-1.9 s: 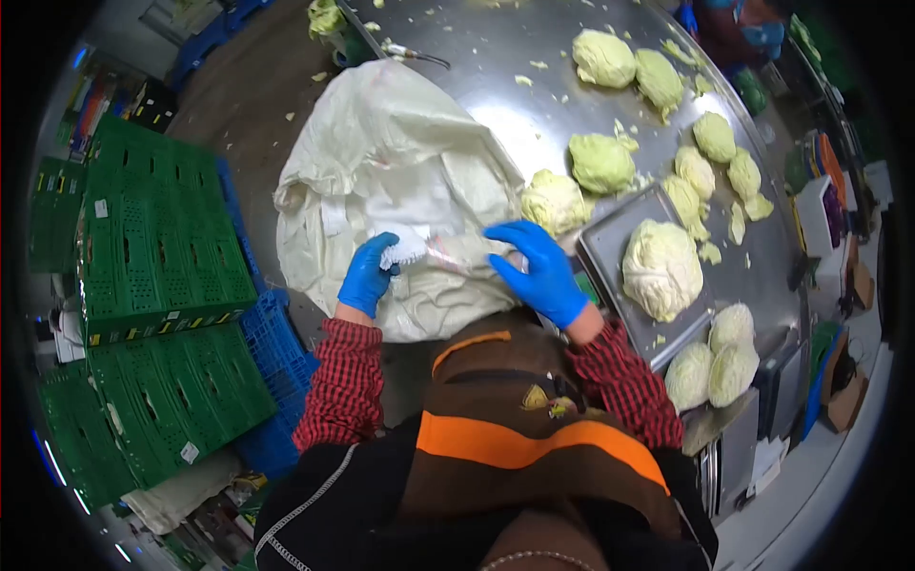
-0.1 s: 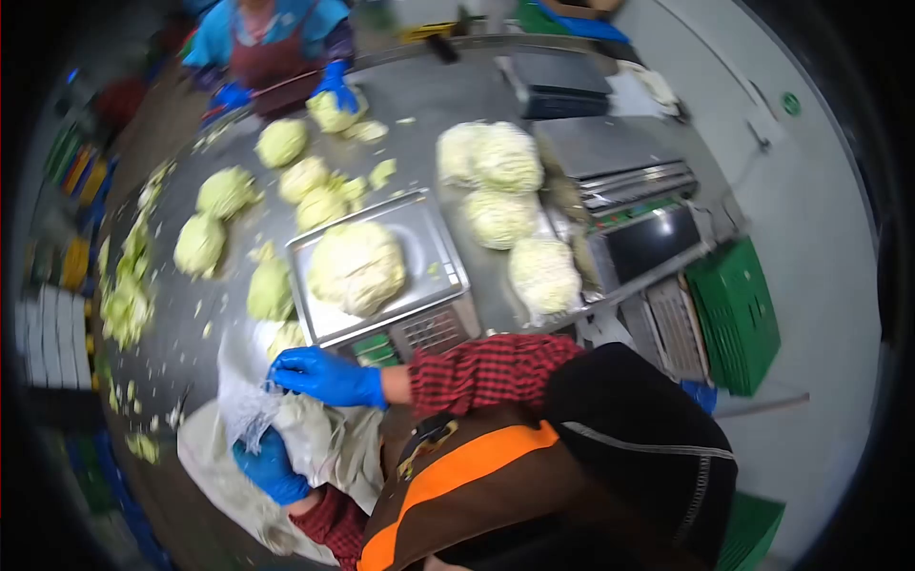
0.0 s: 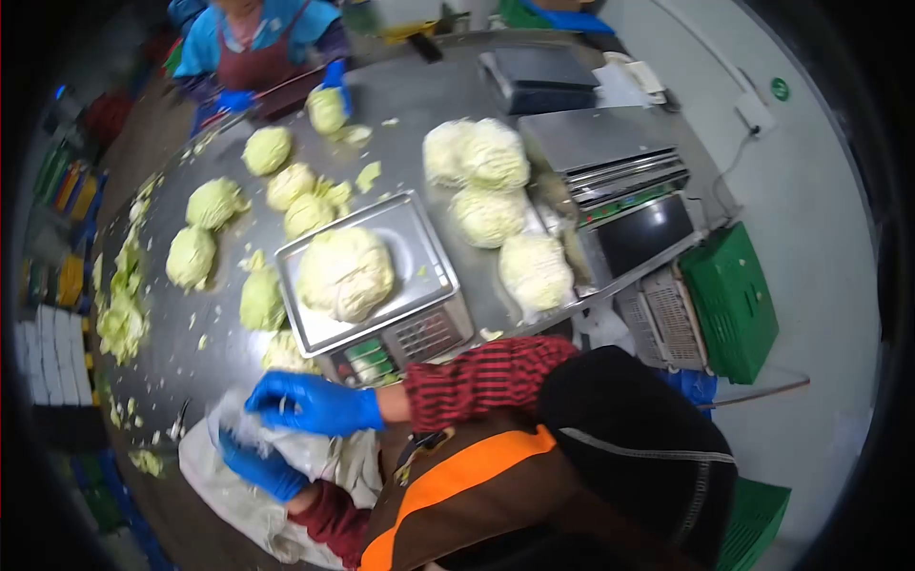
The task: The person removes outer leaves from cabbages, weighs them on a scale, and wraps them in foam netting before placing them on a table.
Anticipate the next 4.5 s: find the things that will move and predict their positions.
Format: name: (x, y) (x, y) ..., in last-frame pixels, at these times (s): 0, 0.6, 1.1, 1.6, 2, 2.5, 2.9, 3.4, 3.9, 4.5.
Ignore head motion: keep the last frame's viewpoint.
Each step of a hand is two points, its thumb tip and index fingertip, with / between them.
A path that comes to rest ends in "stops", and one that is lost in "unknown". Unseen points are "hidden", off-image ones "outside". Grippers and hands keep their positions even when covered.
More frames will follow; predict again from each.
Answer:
large pale cabbage: (345, 273) (345, 273) (345, 273) (350, 275) (367, 304) (373, 284) (442, 194) (484, 102) (475, 101) (475, 101)
white foam net: (240, 424) (294, 312) (387, 293) (346, 256) (373, 306) (376, 290) (444, 199) (485, 103) (475, 101) (475, 101)
small yellowish cabbage: (309, 217) (309, 217) (309, 217) (309, 217) (309, 217) (309, 217) (309, 217) (394, 175) (393, 164) (327, 222)
small green cabbage: (327, 108) (327, 108) (327, 108) (327, 108) (327, 108) (327, 108) (327, 108) (327, 108) (411, 140) (410, 128)
left hand: (243, 427)/(227, 416) (283, 375)/(272, 367) (389, 318)/(385, 296) (303, 275)/(305, 270) (302, 282)/(312, 272) (286, 267)/(297, 254) (361, 167)/(369, 161) (392, 157)/(382, 154) (400, 160)/(377, 135) (287, 209)/(310, 200)
right hand: (271, 433)/(259, 422) (290, 322)/(275, 292) (388, 305)/(372, 283) (356, 230)/(350, 224) (361, 245)/(356, 253) (404, 222)/(378, 239) (486, 170)/(469, 168) (499, 89)/(504, 85) (405, 126)/(406, 86) (396, 117)/(404, 108)

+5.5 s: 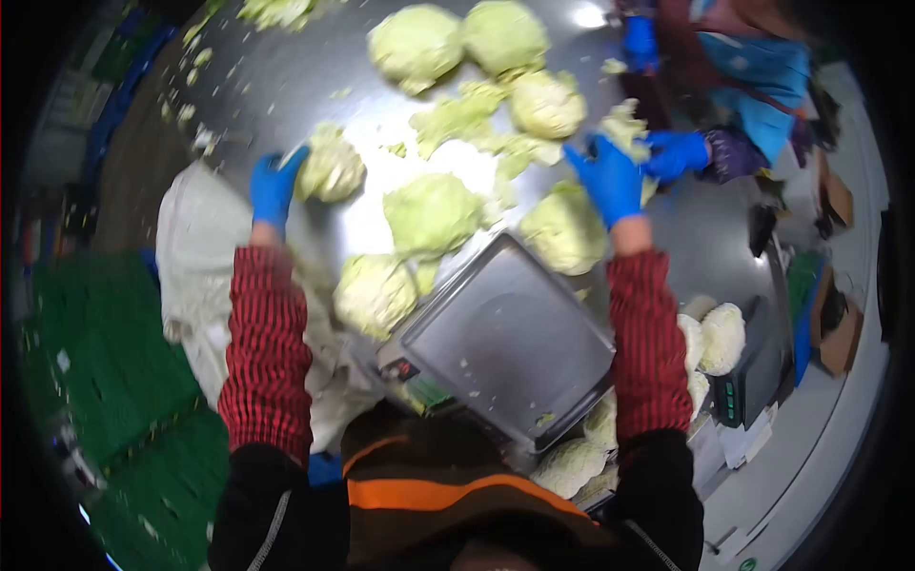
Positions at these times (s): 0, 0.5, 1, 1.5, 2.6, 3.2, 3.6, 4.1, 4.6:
small yellowish cabbage: (329, 166) (303, 186) (303, 186) (303, 186) (308, 185) (443, 323) (538, 361) (523, 357) (523, 357)
small pale cabbage: (546, 104) (537, 91) (599, 228) (613, 365) (541, 366) (517, 362) (521, 398) (503, 395) (503, 395)
pale ruffled cabbage: (376, 295) (378, 282) (371, 301) (496, 365) (323, 278) stops
left hand: (302, 152)/(292, 153) (379, 304)/(344, 247) (360, 326)/(346, 245) (495, 408)/(469, 320) (312, 193)/(276, 158) (440, 407)/(421, 305) (533, 434)/(536, 340) (431, 408)/(403, 324) (283, 352)/(280, 342)
right hand: (566, 153)/(591, 142) (533, 115)/(540, 73) (659, 251)/(624, 211) (649, 395)/(631, 358) (598, 352)/(617, 331) (536, 383)/(572, 350) (585, 398)/(585, 366) (624, 404)/(613, 381) (632, 424)/(628, 405)

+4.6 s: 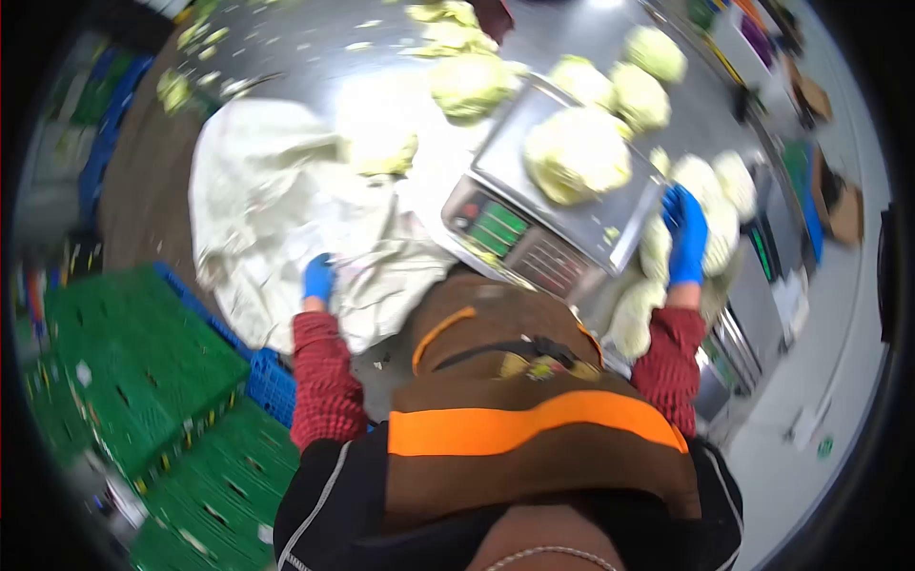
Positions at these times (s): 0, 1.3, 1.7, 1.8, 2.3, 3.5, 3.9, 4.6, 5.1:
small yellowish cabbage: (578, 153) (578, 153) (578, 153) (578, 153) (578, 153) (578, 153) (580, 153) (562, 211) (527, 268)
small pale cabbage: (569, 177) (569, 177) (569, 177) (569, 177) (569, 177) hidden (574, 179) (559, 220) (527, 270)
white foam net: hidden (450, 205) (495, 188) (505, 176) (456, 138) (654, 178) (596, 138) (562, 199) (539, 263)
left hand: (332, 261)/(327, 255) (464, 268)/(433, 191) (469, 233)/(485, 175) (506, 236)/(498, 175) (416, 167)/(413, 123) (667, 249)/(698, 229) (564, 128)/(568, 114) (557, 142)/(559, 152) (552, 213)/(555, 214)
right hand: (686, 198)/(675, 187) (473, 245)/(466, 226) (493, 265)/(509, 227) (521, 252)/(512, 226) (575, 222)/(547, 207) (653, 227)/(662, 201) (640, 162)/(636, 142) (611, 164)/(611, 186) (594, 238)/(579, 239)

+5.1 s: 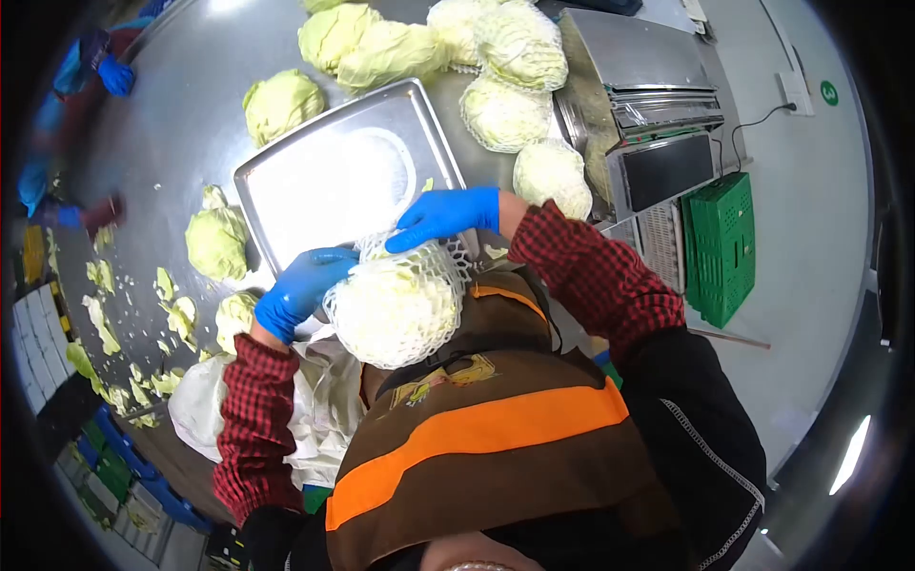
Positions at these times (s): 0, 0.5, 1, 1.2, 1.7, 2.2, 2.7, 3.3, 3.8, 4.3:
small yellowish cabbage: (397, 305) (434, 246) (614, 73) (667, 30) (646, 34) stops
small pale cabbage: (397, 311) (438, 260) (620, 84) (669, 37) (647, 42) stops
white foam net: (397, 297) (438, 249) (620, 74) (669, 29) (646, 34) stops
large light green cabbage: (393, 53) (393, 53) (393, 53) (393, 53) (393, 53) (393, 53) (393, 53) (360, 32) (330, 236) (322, 186)
loose outer cabbage leaf: hidden hidden hidden hidden hidden hidden hidden (380, 89) (359, 269) (197, 376)
left hand: (350, 275)/(358, 260) (377, 257)/(407, 241) (646, 71)/(597, 51) (690, 25)/(657, 20) (542, 38)/(530, 52) (524, 26)/(504, 9) (532, 117)/(525, 108) (308, 257)/(300, 244) (328, 337)/(314, 305) (237, 462)/(238, 451)
right hand: (398, 248)/(399, 245) (492, 214)/(453, 217) (678, 71)/(648, 53) (707, 32)/(684, 21) (693, 40)/(689, 38) (703, 44)/(692, 39) (525, 25)/outside (362, 14)/outside (349, 178)/(341, 182) (322, 147)/(322, 148)

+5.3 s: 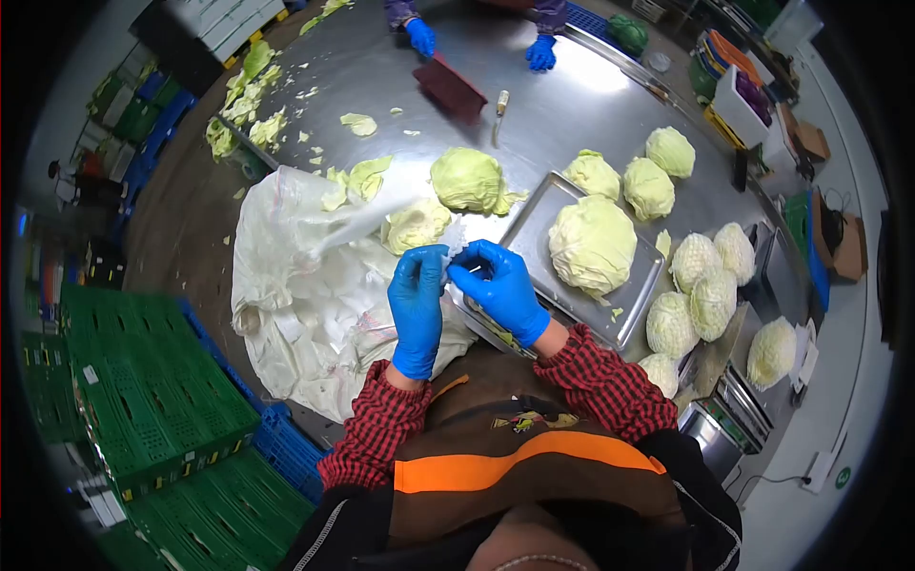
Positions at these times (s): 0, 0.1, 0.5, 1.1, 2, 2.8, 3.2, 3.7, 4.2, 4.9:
large light green cabbage: (592, 244) (592, 244) (592, 244) (592, 244) (592, 244) (597, 269) (597, 274) (600, 336) (751, 228) (737, 252)
white foam net: (452, 250) (460, 262) (457, 254) (600, 208) (637, 245) (591, 268) (589, 279) (594, 340) (749, 229) (737, 252)
left hand: (433, 257)/(442, 253) (440, 255)/(453, 251) (457, 275)/(439, 245) (586, 211)/(585, 180) (641, 280)/(653, 247) (574, 209)/(584, 215) (559, 221)/(580, 227) (626, 235)/(624, 230) (586, 198)/(585, 200) (552, 164)/(551, 167)
right hand: (453, 274)/(453, 260) (467, 262)/(464, 254) (465, 284)/(459, 279) (590, 276)/(583, 262) (656, 271)/(661, 250) (637, 240)/(639, 252) (644, 284)/(631, 256) (644, 325)/(623, 314) (773, 247)/(761, 239) (686, 152)/(681, 162)

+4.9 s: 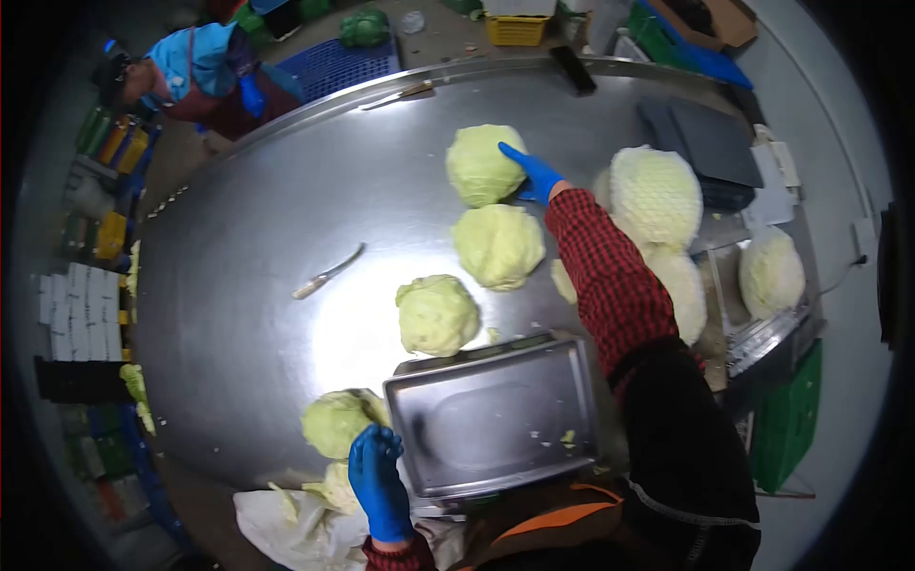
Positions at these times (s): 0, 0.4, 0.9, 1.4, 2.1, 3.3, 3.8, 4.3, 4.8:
round light green cabbage: (486, 164) (450, 165) (502, 423) (499, 421) (499, 421) hidden (505, 421) (540, 471) (540, 418)
white foam net: (358, 521) (358, 521) (366, 517) (435, 550) (409, 545) (513, 459) (494, 379) (539, 451) (538, 408)
left hand: (368, 443)/(373, 430) (328, 556)/(329, 548) (348, 550)/(329, 545) outside outside (517, 549)/(521, 540) (465, 456)/(461, 435) (470, 448)/(494, 442) (475, 435)/(521, 410)
right hand: (501, 153)/(507, 159) (465, 158)/(464, 146) (510, 418)/(498, 369) outside outside (485, 532)/(470, 521) (537, 408)/(526, 386) (554, 420)/(540, 425) (586, 419)/(581, 366)

